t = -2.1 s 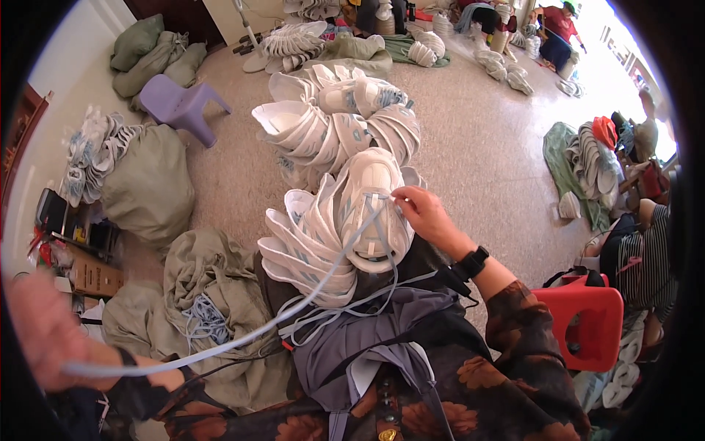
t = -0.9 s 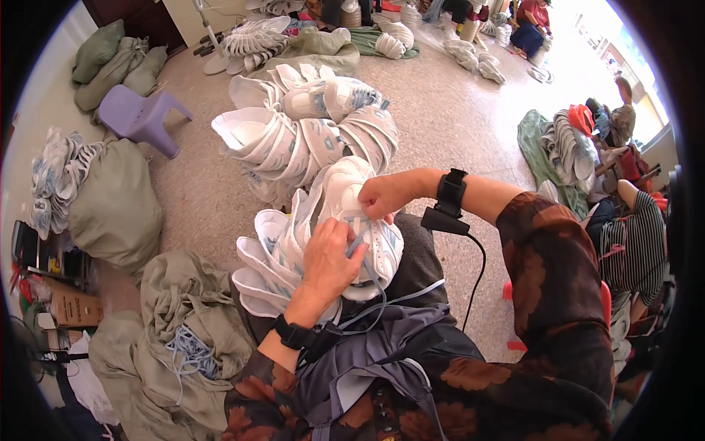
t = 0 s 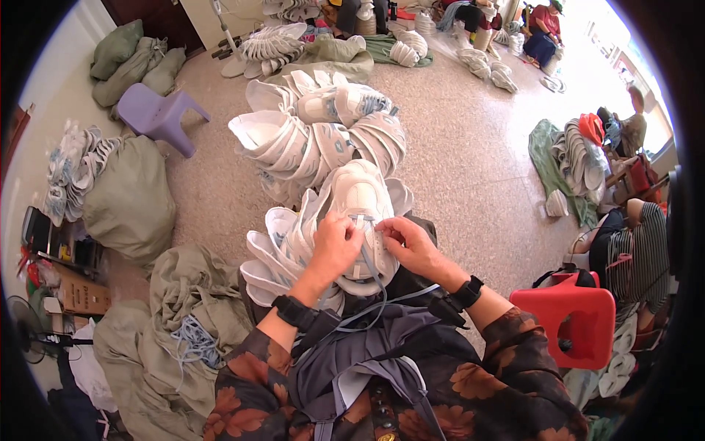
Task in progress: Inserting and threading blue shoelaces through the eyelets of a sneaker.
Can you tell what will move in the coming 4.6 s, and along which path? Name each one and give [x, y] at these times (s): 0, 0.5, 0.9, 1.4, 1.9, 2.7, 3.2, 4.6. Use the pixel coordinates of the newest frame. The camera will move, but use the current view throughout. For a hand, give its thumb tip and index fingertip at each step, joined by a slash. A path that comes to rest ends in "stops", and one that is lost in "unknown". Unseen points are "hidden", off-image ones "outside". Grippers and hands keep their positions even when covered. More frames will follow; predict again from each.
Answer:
light blue shoelace: [369, 254] [362, 230] [370, 230] [365, 226] [361, 224] stops
left hand: [359, 230]/[351, 234] [355, 233]/[350, 233] [351, 226]/[347, 227] [278, 255]/[286, 258] [174, 322]/[178, 319] [306, 230]/[311, 219] [313, 235]/[322, 231] [341, 218]/[341, 215]
right hand: [387, 241]/[380, 230] [372, 251]/[375, 246] [386, 245]/[386, 246] [516, 243]/[516, 263] [580, 291]/[575, 296] [415, 229]/[414, 231] [391, 220]/[390, 219] [388, 228]/[383, 225]

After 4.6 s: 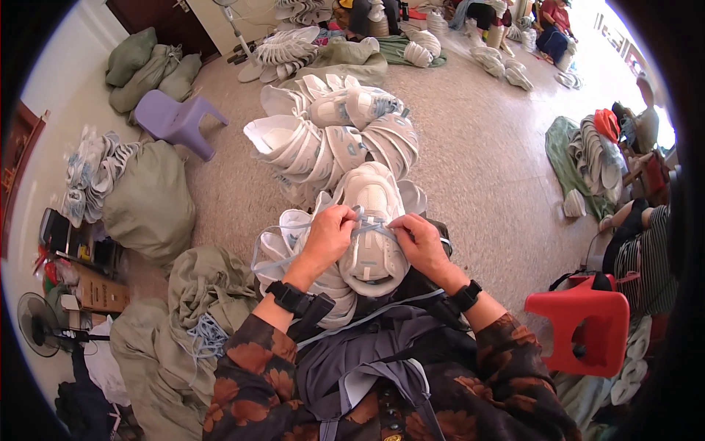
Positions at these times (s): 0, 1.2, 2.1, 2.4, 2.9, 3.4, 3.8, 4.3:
light blue shoelace: [369, 226] [369, 229] [364, 228] [366, 230] [366, 231] [364, 233] [367, 236] [351, 241]
left hand: [353, 221]/[353, 218] [398, 253]/[385, 232] [387, 239]/[389, 232] [390, 242]/[389, 238] [386, 238]/[389, 231] [394, 239]/[394, 235] [394, 242]/[395, 238] [204, 259]/[212, 260]
right hand: [399, 230]/[394, 227] [398, 230]/[399, 228] [397, 242]/[398, 229] [400, 243]/[399, 227] [397, 242]/[404, 232] [407, 245]/[410, 236] [409, 244]/[409, 234] [402, 246]/[404, 236]

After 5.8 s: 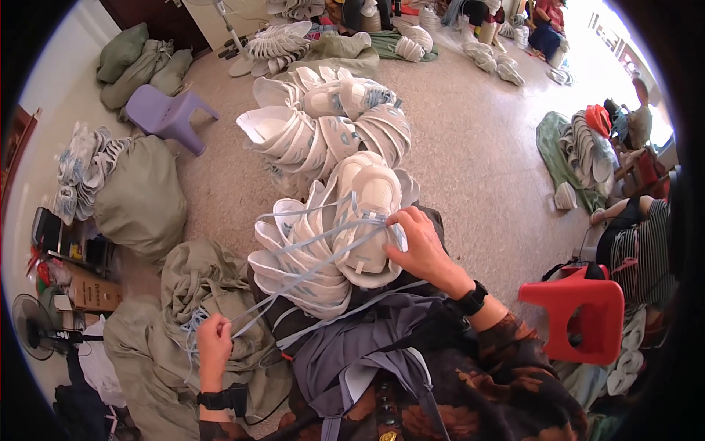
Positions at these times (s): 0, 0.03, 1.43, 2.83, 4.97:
light blue shoelace: [355, 228] [354, 228] [364, 214] [377, 220] [371, 218]
left hand: [232, 322]/[229, 324] [228, 326]/[226, 327] [347, 221]/[351, 212] [364, 227]/[359, 223] [357, 229]/[356, 217]
right hand: [390, 246]/[392, 224] [390, 247]/[391, 223] [381, 241]/[378, 220] [420, 225]/[423, 222] [380, 261]/[381, 255]

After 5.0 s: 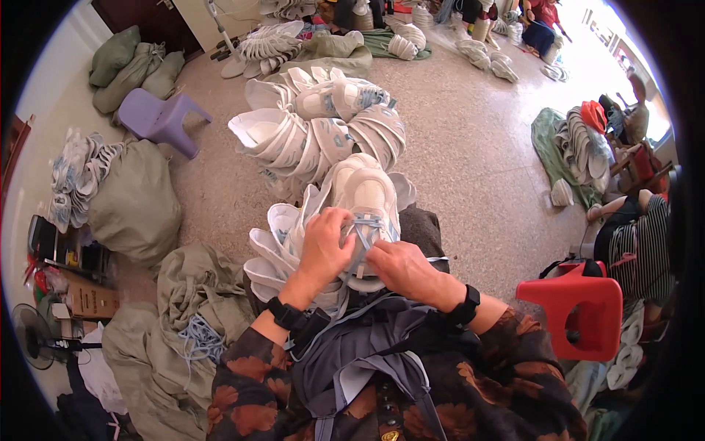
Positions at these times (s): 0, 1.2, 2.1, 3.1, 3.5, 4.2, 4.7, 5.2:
left hand: [351, 234]/[350, 222] [368, 235]/[366, 232] [220, 245]/[220, 234] [365, 239]/[364, 234] [342, 241]/[350, 231] [217, 275]/[223, 278] [167, 287]/[170, 285] [137, 317]/[135, 318]
right hand: [375, 266]/[377, 260] [385, 270]/[392, 267] [408, 269]/[417, 272] [389, 270]/[405, 271] [489, 239]/[488, 262] [564, 275]/[560, 276] [531, 250]/[528, 246] [379, 246]/[375, 248]

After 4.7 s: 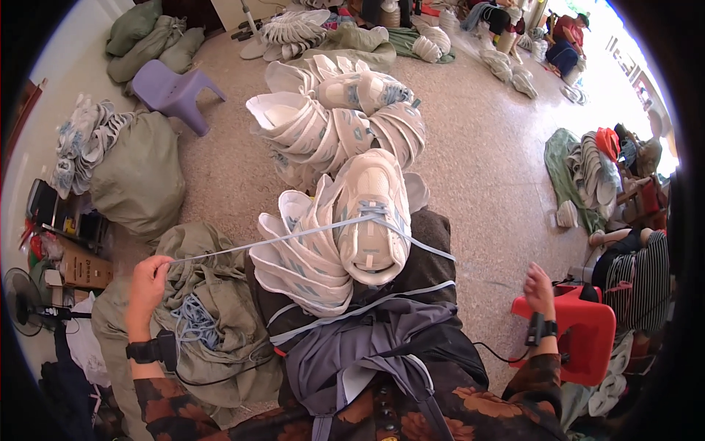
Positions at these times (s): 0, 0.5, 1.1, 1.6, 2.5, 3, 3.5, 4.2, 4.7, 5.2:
white sneaker upper: [373, 219] [373, 219] [373, 219] [377, 221] [376, 219] [379, 221] [379, 220] [381, 226] stops
light blue shoelace: [370, 216] [368, 216] [371, 214] [378, 215] [379, 216] [376, 215] [374, 216] [377, 222] [374, 223] [387, 227]
left hand: [166, 265]/[169, 263] [130, 292]/[128, 293] [344, 226]/[351, 223] [360, 216]/[360, 218] [359, 214]/[355, 210] [396, 251]/[387, 234] [396, 252]/[389, 224] [392, 242]/[395, 235] [306, 277]/[307, 269] [377, 246]/[380, 233]
right hand: [533, 266]/[530, 262] [391, 245]/[385, 247] [409, 246]/[409, 244] [426, 231]/[420, 231] [424, 230]/[419, 231] [408, 227]/[406, 225] [401, 234]/[402, 231] [400, 246]/[409, 237] [401, 232]/[401, 220] [413, 244]/[413, 238]

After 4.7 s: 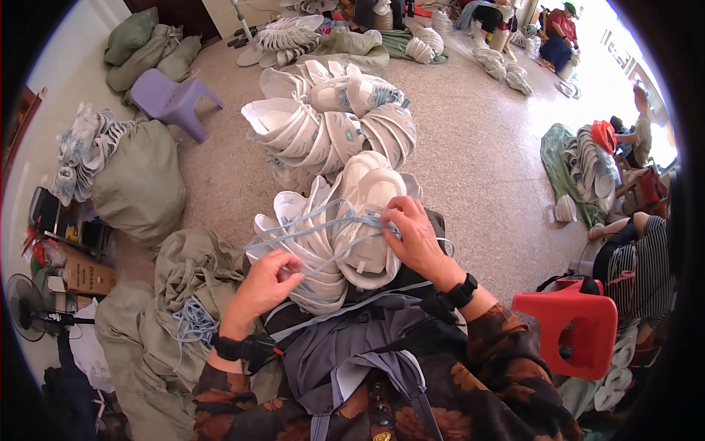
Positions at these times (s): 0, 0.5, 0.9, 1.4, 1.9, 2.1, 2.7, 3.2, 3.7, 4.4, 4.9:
light blue shoelace: [363, 220] [377, 224] [378, 226] [374, 224] [365, 223] [364, 224] [361, 221] [356, 213] [358, 213] [375, 224] [375, 224]
left hand: [299, 276]/[300, 267] [368, 243]/[370, 230] [375, 236]/[381, 227] [362, 235]/[363, 233] [269, 272]/[269, 274] [198, 295]/[197, 297] [343, 261]/[335, 242] [352, 231]/[352, 215] [350, 226]/[353, 212] [353, 232]/[348, 230] [356, 210]/[350, 208]
right hand: [390, 228]/[390, 216] [403, 240]/[403, 234] [390, 244]/[389, 246] [390, 245]/[393, 242] [382, 249]/[392, 243] [388, 247]/[398, 241] [386, 243]/[385, 232] [372, 234]/[366, 224] [362, 233]/[363, 226] [479, 251]/[480, 252] [439, 243]/[439, 234]

